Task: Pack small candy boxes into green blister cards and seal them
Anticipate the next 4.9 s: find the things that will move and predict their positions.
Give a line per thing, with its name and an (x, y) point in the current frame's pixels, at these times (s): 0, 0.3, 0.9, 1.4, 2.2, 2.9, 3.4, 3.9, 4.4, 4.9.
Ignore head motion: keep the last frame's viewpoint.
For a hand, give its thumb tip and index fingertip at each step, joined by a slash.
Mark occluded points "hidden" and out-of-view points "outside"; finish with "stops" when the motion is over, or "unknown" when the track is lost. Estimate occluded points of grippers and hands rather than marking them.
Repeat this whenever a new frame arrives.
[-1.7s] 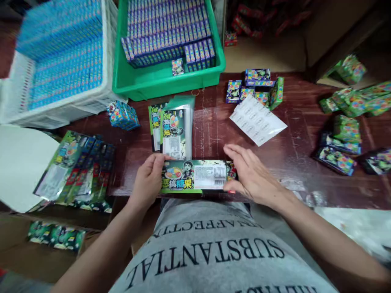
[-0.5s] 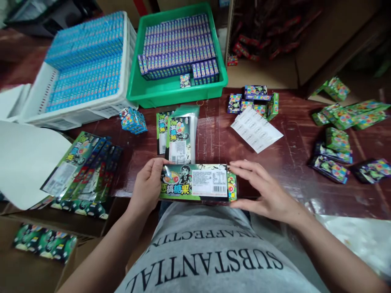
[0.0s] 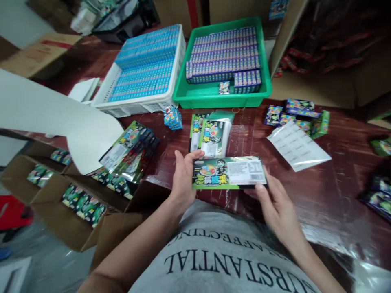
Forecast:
green blister card pack: (229, 173) (235, 171) (242, 185) (253, 180) (271, 184) (271, 183) (271, 182) (271, 182) (271, 182) (262, 184)
white sticker sheet: (298, 146) (298, 146) (298, 146) (298, 146) (298, 146) (336, 152) (302, 152) (303, 152) (295, 172) (311, 180)
left hand: (179, 150)/(200, 153) (187, 161)/(204, 152) (236, 169)/(233, 145) (244, 166)/(241, 149) (275, 158)/(272, 158) (274, 156)/(276, 159) (318, 126)/(309, 111) (317, 128)/(306, 112) (286, 150)/(280, 148) (266, 160)/(268, 151)
right hand: (258, 189)/(262, 166) (266, 174)/(268, 159) (259, 163)/(269, 154) (274, 166)/(274, 156) (293, 164)/(288, 166) (339, 165)/(354, 154) (351, 145)/(339, 137) (342, 135)/(354, 118) (373, 153)/outside (321, 155)/(337, 129)

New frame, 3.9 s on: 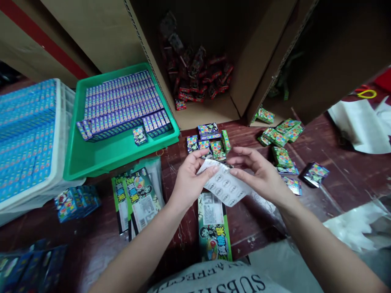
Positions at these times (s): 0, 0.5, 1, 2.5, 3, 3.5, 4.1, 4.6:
green blister card pack: (214, 226) (214, 226) (207, 242) outside outside outside stops
green blister card pack: (143, 198) (143, 198) (143, 198) (143, 198) (143, 198) (149, 212) (146, 266) outside
white sticker sheet: (225, 183) (232, 194) (242, 199) stops
left hand: (218, 169)/(209, 153) (214, 187)/(210, 184) (198, 215)/(198, 201) outside outside outside (133, 284)/(145, 276) outside
right hand: (234, 171)/(235, 151) (254, 182)/(257, 159) (228, 200)/(227, 171) (160, 249)/(168, 243) outside (161, 252)/(150, 249) (129, 263)/(114, 242) outside

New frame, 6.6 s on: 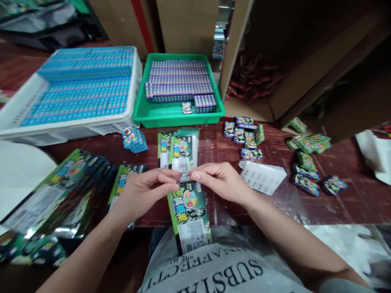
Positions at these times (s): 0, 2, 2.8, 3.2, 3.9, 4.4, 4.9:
green blister card pack: (190, 216) (78, 230) (75, 239) (130, 210) (162, 194) (172, 192) (190, 169)
blue candy box: (130, 136) (130, 136) (131, 140) (186, 189) (202, 173) hidden hidden
purple candy box: hidden hidden (132, 132) (199, 182) (217, 172) (218, 181) (235, 153)
left hand: (177, 185)/(175, 188) (44, 227)/(68, 224) (9, 252)/(49, 244) (75, 203)/(96, 204) (114, 187)/(128, 188) (132, 178)/(141, 182) (155, 155)/(160, 162)
right hand: (192, 181)/(187, 186) (226, 149)/(220, 144) (130, 155)/(118, 133) (190, 207)/(172, 181) (213, 166)/(213, 152) (210, 169)/(208, 162) (243, 138)/(237, 134)

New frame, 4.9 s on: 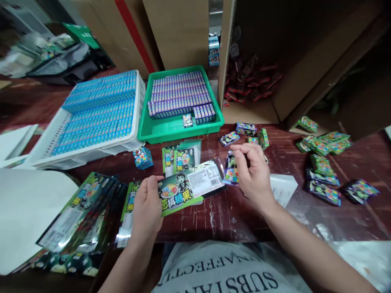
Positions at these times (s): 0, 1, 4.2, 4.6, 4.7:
green blister card pack: (189, 186) (194, 177) hidden (191, 169) (190, 164)
red candy box: (226, 103) (226, 103) (226, 103) (237, 101) (236, 93)
green candy box: (263, 138) (263, 138) (258, 115) (243, 112) (245, 107)
left hand: (155, 175)/(162, 179) (160, 158)/(165, 165) unknown
right hand: (238, 152)/(232, 148) (229, 161)/(227, 151) (255, 122)/(251, 106) (237, 116)/(233, 105) (238, 114)/(233, 102)

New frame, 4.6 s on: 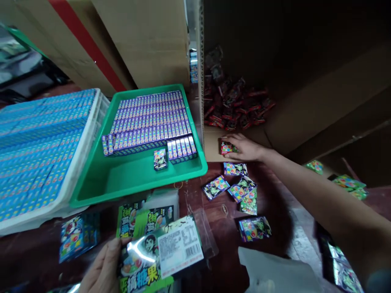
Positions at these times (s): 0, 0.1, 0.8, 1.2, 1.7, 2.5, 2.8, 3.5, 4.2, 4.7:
green blister card pack: (162, 256) (159, 252) outside outside outside outside outside outside outside outside
red candy box: (227, 148) (217, 155) hidden outside hidden hidden hidden hidden hidden hidden
green candy box: (235, 149) (237, 149) outside outside outside outside hidden hidden hidden hidden
left hand: (124, 239)/(127, 242) (120, 238)/(125, 241) outside outside outside outside unknown
right hand: (228, 157)/(222, 140) (229, 161)/(222, 143) outside outside unknown

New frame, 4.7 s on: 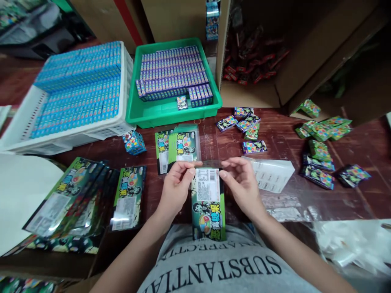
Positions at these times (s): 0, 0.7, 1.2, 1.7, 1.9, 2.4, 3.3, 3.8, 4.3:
green blister card pack: (208, 203) (213, 207) (214, 212) (219, 215) (223, 213) (236, 206) (232, 205) (223, 212) (219, 181)
white sticker sheet: (271, 174) (271, 174) (271, 174) (271, 174) (271, 174) (265, 174) (254, 156) (245, 172) (245, 172)
left hand: (196, 170)/(193, 168) (202, 172)/(200, 160) (204, 177)/(210, 168) (219, 174)/(217, 174) (226, 177)/(225, 179) (250, 176)/(250, 175) (232, 176)/(231, 170) (228, 184)/(216, 177) (194, 203)/(191, 182)
right hand: (223, 174)/(227, 164) (229, 179)/(233, 169) (230, 188)/(224, 176) (231, 177)/(230, 175) (240, 181)/(237, 181) (258, 162)/(253, 159) (242, 176)/(230, 148) (236, 183)/(237, 150) (248, 176)/(265, 151)

